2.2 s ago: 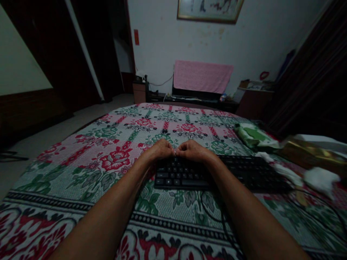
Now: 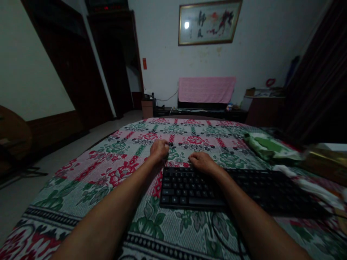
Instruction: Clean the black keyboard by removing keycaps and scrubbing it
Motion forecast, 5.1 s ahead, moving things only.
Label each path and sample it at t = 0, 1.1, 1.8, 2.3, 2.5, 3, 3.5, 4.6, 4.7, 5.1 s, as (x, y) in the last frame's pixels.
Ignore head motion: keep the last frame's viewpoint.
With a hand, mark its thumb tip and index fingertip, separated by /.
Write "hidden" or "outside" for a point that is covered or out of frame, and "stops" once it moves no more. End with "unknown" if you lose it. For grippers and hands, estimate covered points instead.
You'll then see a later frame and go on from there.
small metal keycap puller: hidden hidden (188, 153) (186, 153) (184, 156) (182, 157) (179, 161) (176, 168) stops
left hand: (168, 146)/(168, 144) (178, 150)/(185, 139) (183, 158)/(190, 142) (183, 160)/(191, 145) (183, 160)/(191, 145) (183, 160)/(187, 145) (179, 164)/(184, 150) (176, 169)/(174, 172) stops
right hand: (191, 158)/(190, 164) (192, 155)/(186, 154) (186, 153)/(188, 154) (186, 156)/(187, 154) (187, 157)/(187, 155) (184, 158)/(182, 157) (180, 161)/(180, 163) (178, 170)/(178, 170) (178, 170)/(178, 170) (177, 168)/(180, 171)

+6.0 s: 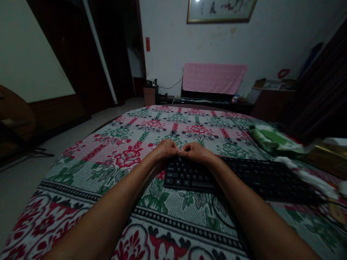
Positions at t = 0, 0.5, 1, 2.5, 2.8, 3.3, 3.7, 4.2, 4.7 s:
small metal keycap puller: (180, 152) hidden hidden (173, 149) (172, 151) stops
left hand: (179, 154)/(178, 155) (172, 135)/(174, 129) (176, 138)/(176, 139) (174, 148)/(171, 149) (171, 151)/(168, 152) (168, 153)/(168, 154) stops
right hand: (181, 155)/(182, 157) (194, 148)/(191, 153) (191, 149)/(189, 153) (177, 150)/(174, 148) (176, 152)/(171, 151) (174, 154)/(171, 153) (174, 154)/(171, 154) stops

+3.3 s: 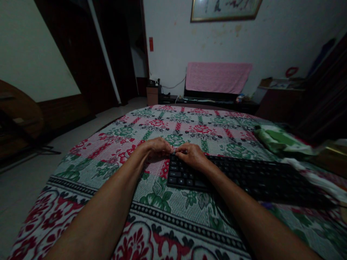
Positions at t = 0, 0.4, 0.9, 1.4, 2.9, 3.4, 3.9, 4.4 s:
black keyboard with cable: (241, 178) (241, 178) (241, 178) (241, 178) (215, 173) (216, 173) (214, 174) (212, 173)
right hand: (177, 154)/(174, 152) (177, 153)/(174, 153) (177, 153)/(174, 153) (177, 153)/(176, 155) (285, 170)/(283, 166) (281, 167)/(282, 167) (279, 168)/(280, 167) unknown

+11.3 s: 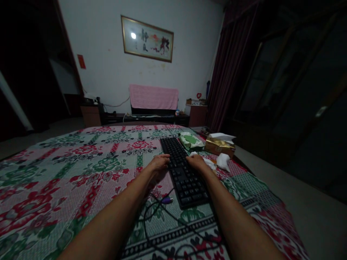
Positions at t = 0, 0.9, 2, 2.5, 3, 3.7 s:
left hand: (173, 163)/(173, 157) (170, 192)/(174, 183) (169, 178)/(169, 183) (168, 168)/(165, 173) unknown
right hand: (188, 158)/(188, 163) (183, 163)/(183, 158) (174, 194)/(166, 180) (150, 205)/(158, 176) (151, 183)/(159, 169) (164, 186)/(159, 173)

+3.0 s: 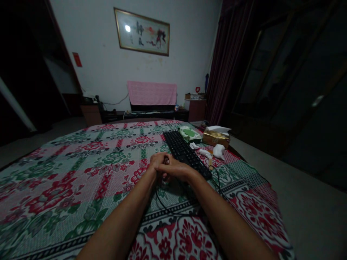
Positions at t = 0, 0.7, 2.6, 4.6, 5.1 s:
right hand: (155, 169)/(161, 159) (167, 172)/(161, 162) (172, 161)/(167, 152) unknown

